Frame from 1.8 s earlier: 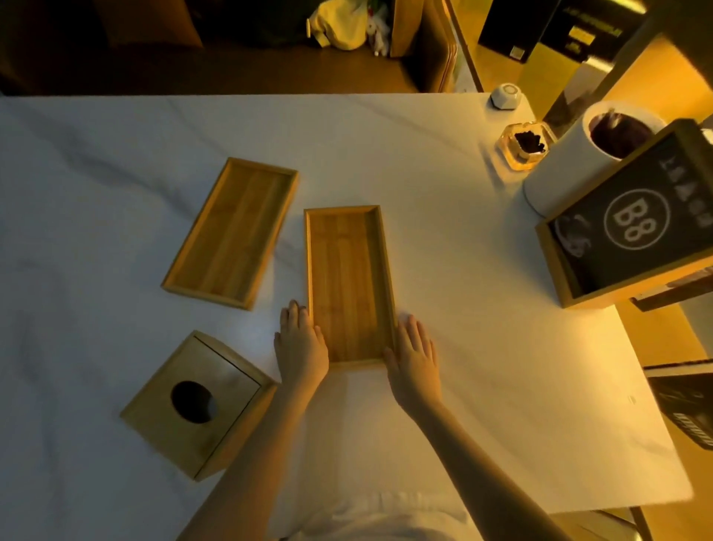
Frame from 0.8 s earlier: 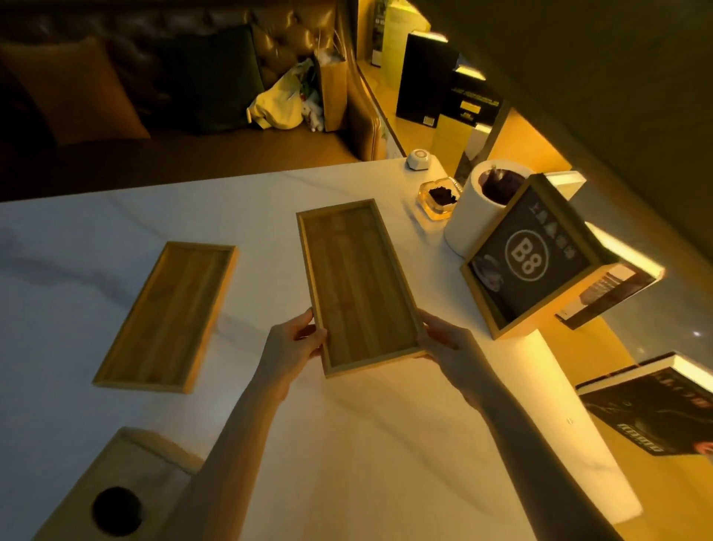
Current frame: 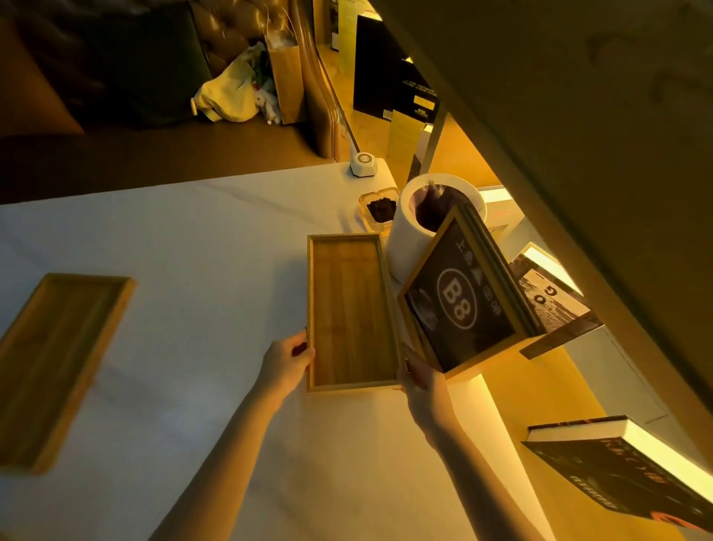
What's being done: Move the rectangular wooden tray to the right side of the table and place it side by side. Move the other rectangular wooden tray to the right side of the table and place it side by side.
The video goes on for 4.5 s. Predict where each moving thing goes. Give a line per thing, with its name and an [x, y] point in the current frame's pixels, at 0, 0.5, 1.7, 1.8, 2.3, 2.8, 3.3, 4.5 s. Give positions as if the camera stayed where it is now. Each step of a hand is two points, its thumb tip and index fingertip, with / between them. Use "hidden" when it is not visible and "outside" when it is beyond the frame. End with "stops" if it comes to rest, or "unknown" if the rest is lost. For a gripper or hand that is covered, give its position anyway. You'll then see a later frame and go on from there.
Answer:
left hand: [312, 346]/[314, 329] [316, 342]/[315, 325] [334, 392]/[319, 373] [336, 393]/[322, 374] [348, 402]/[332, 380] [305, 393]/[305, 388] [32, 407]/[43, 409] outside
right hand: [400, 367]/[390, 351] [403, 363]/[397, 348] [379, 423]/[397, 389] [383, 422]/[401, 389] [393, 424]/[411, 391] [365, 393]/[371, 393] [113, 399]/[132, 394] [26, 430]/[19, 396]

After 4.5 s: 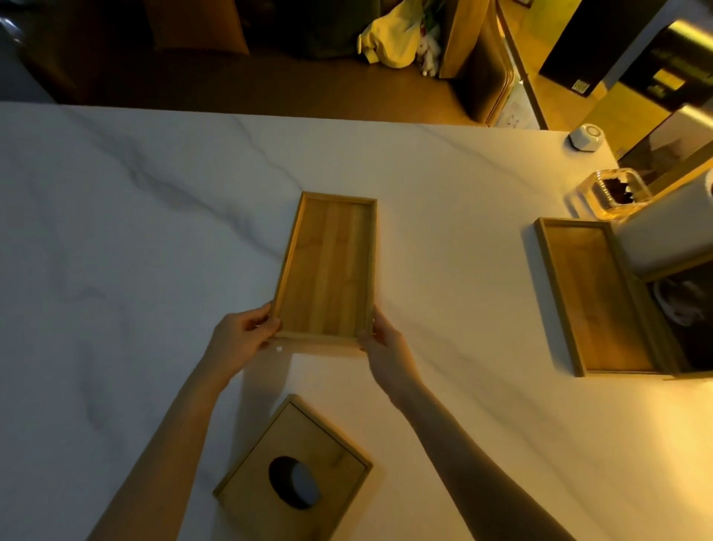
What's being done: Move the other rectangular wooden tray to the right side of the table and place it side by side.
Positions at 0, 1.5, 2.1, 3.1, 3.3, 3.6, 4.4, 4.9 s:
rectangular wooden tray: [329, 268] [516, 290] [504, 288] [506, 289] [507, 290] [513, 291] stops
left hand: [279, 318]/[279, 298] [501, 355]/[481, 332] [483, 346]/[466, 326] [508, 388]/[468, 358] [510, 389]/[468, 362] [519, 393]/[477, 364] [527, 394]/[482, 371] [511, 378]/[489, 382]
right hand: [355, 322]/[354, 292] [591, 365]/[582, 333] [570, 355]/[565, 333] [553, 396]/[549, 373] [559, 396]/[552, 373] [568, 397]/[554, 379] [570, 399]/[558, 380] [558, 377]/[557, 376]

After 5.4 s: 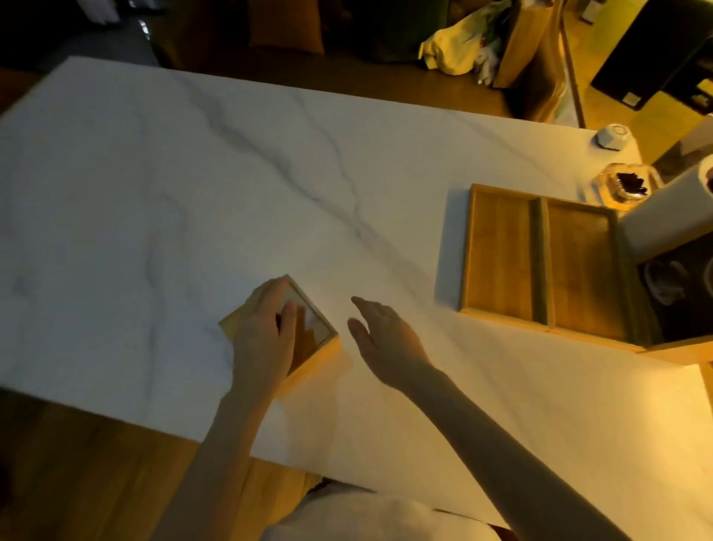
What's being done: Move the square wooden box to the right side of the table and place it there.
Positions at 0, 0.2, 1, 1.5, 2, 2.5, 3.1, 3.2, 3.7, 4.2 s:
square wooden box with oval hole: [295, 332] [278, 332] [359, 307] [552, 318] [666, 383] [670, 398] [685, 399] [686, 399] [696, 398] [708, 398]
left hand: [289, 296]/[284, 277] [258, 326]/[215, 297] [325, 300]/[316, 286] [523, 298]/[501, 283] [634, 360]/[597, 324] [638, 376]/[607, 337] [672, 420]/[633, 364] [676, 421]/[638, 363] [689, 421]/[658, 355] [695, 419]/[671, 358]
right hand: [350, 316]/[354, 293] [314, 347]/[342, 313] [391, 324]/[397, 312] [591, 349]/[605, 335] outside outside outside [711, 450]/outside [702, 446]/outside [704, 446]/outside

